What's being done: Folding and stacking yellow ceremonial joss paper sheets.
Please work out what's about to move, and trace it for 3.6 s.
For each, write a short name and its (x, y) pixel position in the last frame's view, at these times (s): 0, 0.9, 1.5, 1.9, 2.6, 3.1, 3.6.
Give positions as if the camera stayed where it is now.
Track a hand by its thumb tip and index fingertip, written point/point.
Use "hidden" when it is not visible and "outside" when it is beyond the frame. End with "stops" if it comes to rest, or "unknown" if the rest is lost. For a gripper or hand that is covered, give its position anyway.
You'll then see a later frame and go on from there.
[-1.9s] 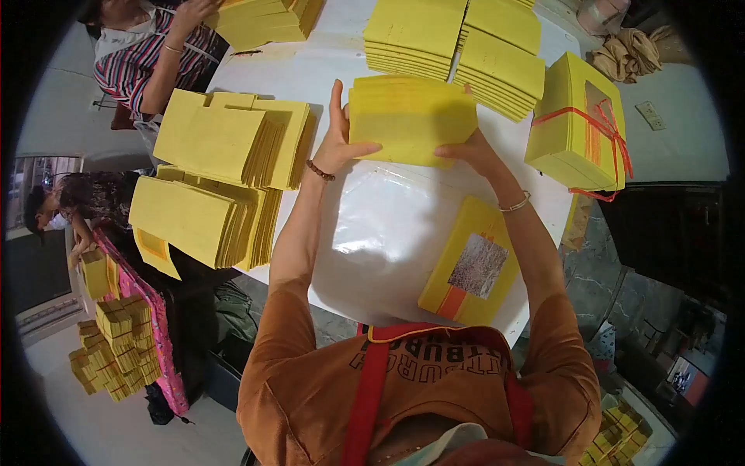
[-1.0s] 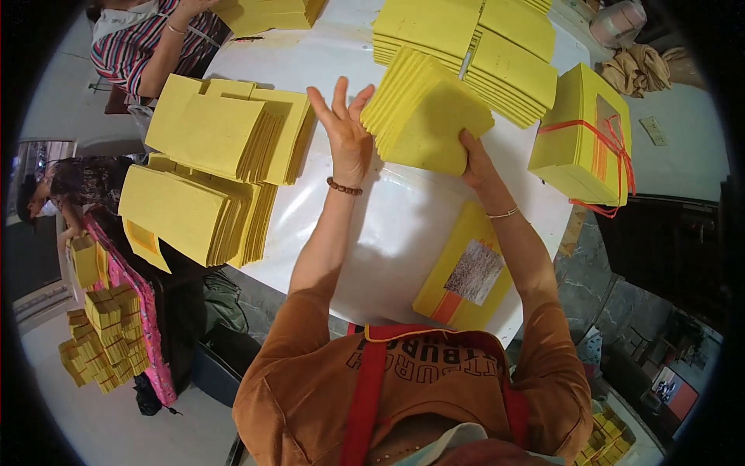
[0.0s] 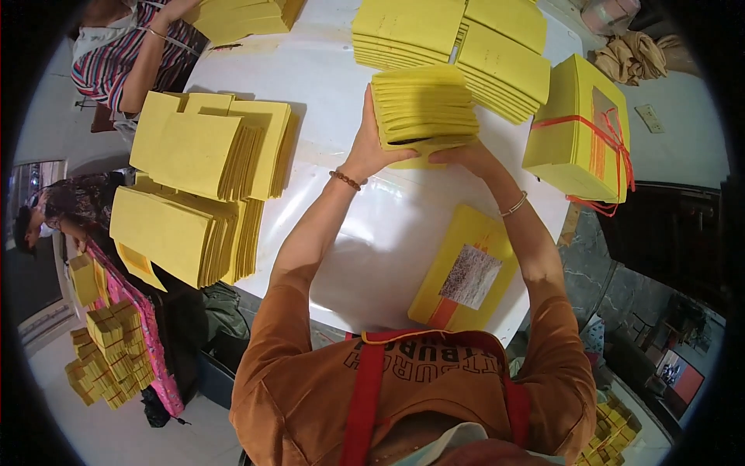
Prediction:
bundle of folded yellow joss paper: (424, 114) (504, 230) (511, 273) (506, 266) (501, 274) (425, 182) (390, 93)
left hand: (421, 157)/(370, 86) (455, 182)/(457, 144) (464, 207)/(451, 143) (470, 211)/(449, 148) (458, 208)/(457, 152) (383, 142)/(368, 127) (371, 90)/(340, 93)
right hand: (429, 163)/(428, 121) (513, 167)/(477, 149) (504, 161)/(463, 145) (498, 164)/(458, 144) (496, 167)/(452, 154) (457, 125)/(430, 125) (473, 149)/(459, 146)

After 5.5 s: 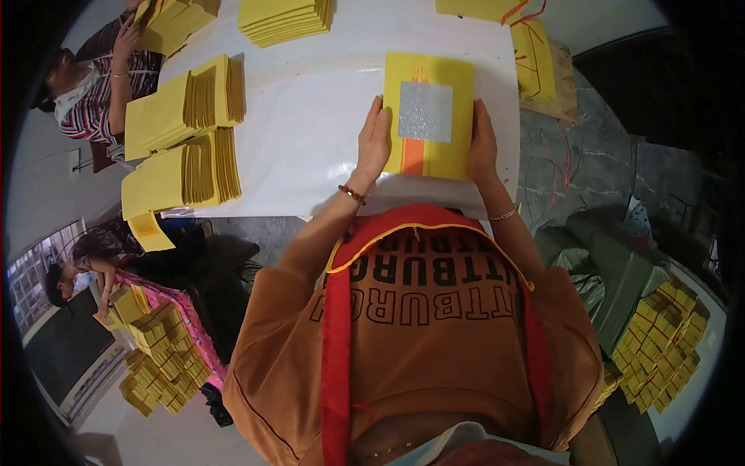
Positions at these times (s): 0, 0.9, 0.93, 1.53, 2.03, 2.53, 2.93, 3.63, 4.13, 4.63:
yellow joss paper sheet: hidden (428, 117) (428, 117) (427, 115) (428, 116) (432, 123) (427, 113) (425, 113) (428, 115) (403, 19)
left hand: (384, 114)/(378, 101) (404, 162)/(402, 156) (403, 161)/(401, 156) (400, 151)/(400, 151) (376, 137)/(398, 126) (394, 126)/(384, 132) (389, 109)/(381, 116) (431, 137)/(437, 111) (429, 146)/(439, 117) (381, 43)/(391, 17)
right hand: (484, 111)/(470, 98) (460, 149)/(452, 151) (460, 148)/(452, 150) (461, 151)/(451, 147) (456, 149)/(454, 131) (456, 143)/(453, 131) (457, 123)/(471, 102) (453, 125)/(465, 106) (450, 155)/(453, 129) (508, 131)/(495, 123)

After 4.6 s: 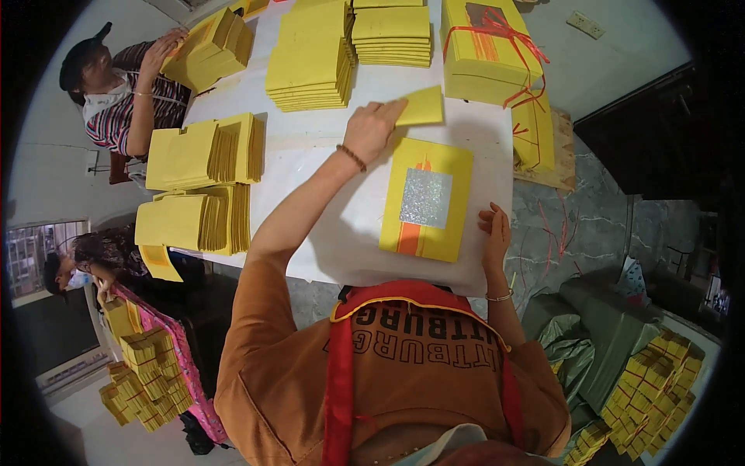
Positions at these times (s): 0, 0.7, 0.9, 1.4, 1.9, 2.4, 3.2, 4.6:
yellow joss paper sheet: (414, 108) (395, 98) (392, 94) (387, 90) stops
left hand: (393, 126)/(405, 101) (406, 115)/(403, 90) (406, 115)/(402, 91) (404, 250)/(418, 224) (403, 228)/(404, 227) (400, 222)/(403, 221) (392, 201)/(386, 203) (424, 225)/(439, 200)
right hand: (500, 212)/(490, 204) (494, 218)/(488, 210) (485, 213)/(484, 205) (445, 222)/(447, 214) (459, 210)/(450, 211) (453, 220)/(451, 210) (454, 221)/(457, 209) (438, 229)/(449, 201)

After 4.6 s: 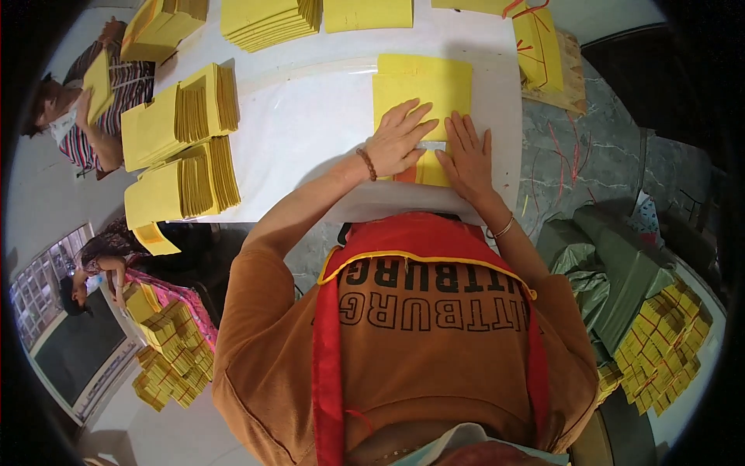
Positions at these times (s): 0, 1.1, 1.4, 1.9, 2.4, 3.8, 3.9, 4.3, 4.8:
yellow joss paper sheet: (423, 110) outside outside (366, 1) (354, 35) stops
left hand: (422, 149)/(437, 120) (369, 29)/(380, 8) (364, 33)/(374, 6) (391, 27)/(373, 4) (401, 147)/(411, 124) (391, 149)/(393, 150) (392, 149)/(393, 149) (373, 142)/(391, 125) (387, 136)/(383, 136)
right hand: (439, 152)/(449, 121) (469, 148)/(470, 122) (464, 151)/(467, 125) (455, 147)/(462, 125) (448, 158)/(448, 142) (459, 148)/(453, 138) (456, 151)/(452, 137) (463, 152)/(462, 140) (457, 139)/(456, 130)

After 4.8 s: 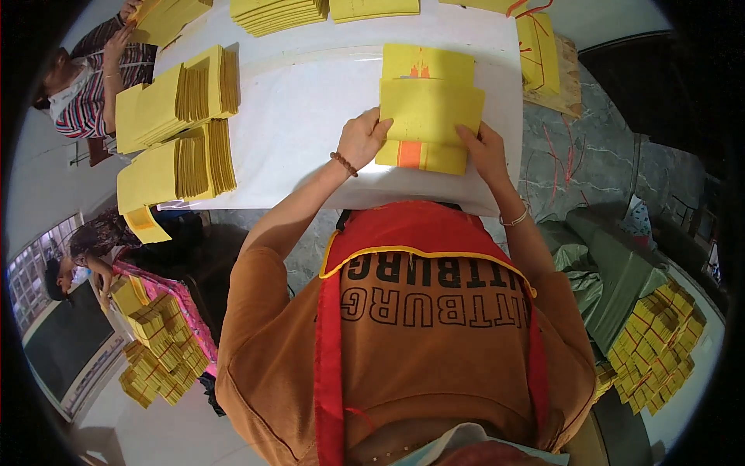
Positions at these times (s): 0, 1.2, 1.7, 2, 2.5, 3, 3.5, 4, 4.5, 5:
yellow joss paper sheet: (431, 112) (424, 109) (427, 102) (426, 73) outside outside (365, 13) stops
yellow joss paper sheet: hidden hidden hidden (423, 117) (423, 117) (423, 117) (422, 107) stops
left hand: (389, 123)/(385, 123) (434, 163)/(442, 125) (426, 144)/(439, 115) (408, 109)/(430, 90) (368, 17)/outside (368, 24)/outside (393, 162)/(403, 139) (392, 136)/(391, 134) (389, 134)/(390, 137) (387, 155)/(399, 124)
right hand: (458, 128)/(457, 120) (453, 129)/(469, 106) (449, 159)/(451, 132) (479, 134)/(489, 107) (465, 140)/(470, 115) (449, 142)/(449, 126) (446, 134)/(447, 120) (468, 125)/(451, 124) (474, 128)/(452, 123) (455, 139)/(453, 127)

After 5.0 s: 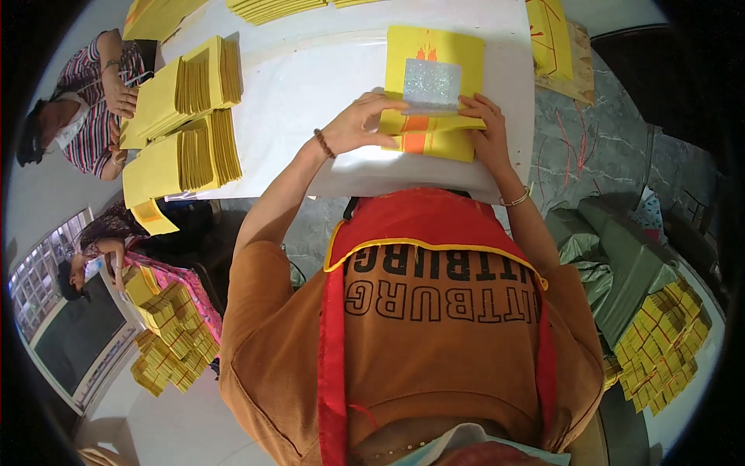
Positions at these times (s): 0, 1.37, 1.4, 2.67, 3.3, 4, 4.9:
yellow joss paper sheet: (433, 86) (433, 98) (433, 98) (430, 100) outside outside hidden
left hand: (393, 141)/(405, 109) (393, 109)/(382, 88) (393, 108)/(381, 85) (432, 123)/(443, 95) outside (376, 5)/outside (406, 137)/(406, 131)
right hand: (464, 124)/(462, 112) (465, 107)/(472, 88) (466, 107)/(472, 88) (474, 124)/(476, 98) (464, 117)/(469, 93) (455, 117)/(454, 100) (490, 97)/(470, 91)

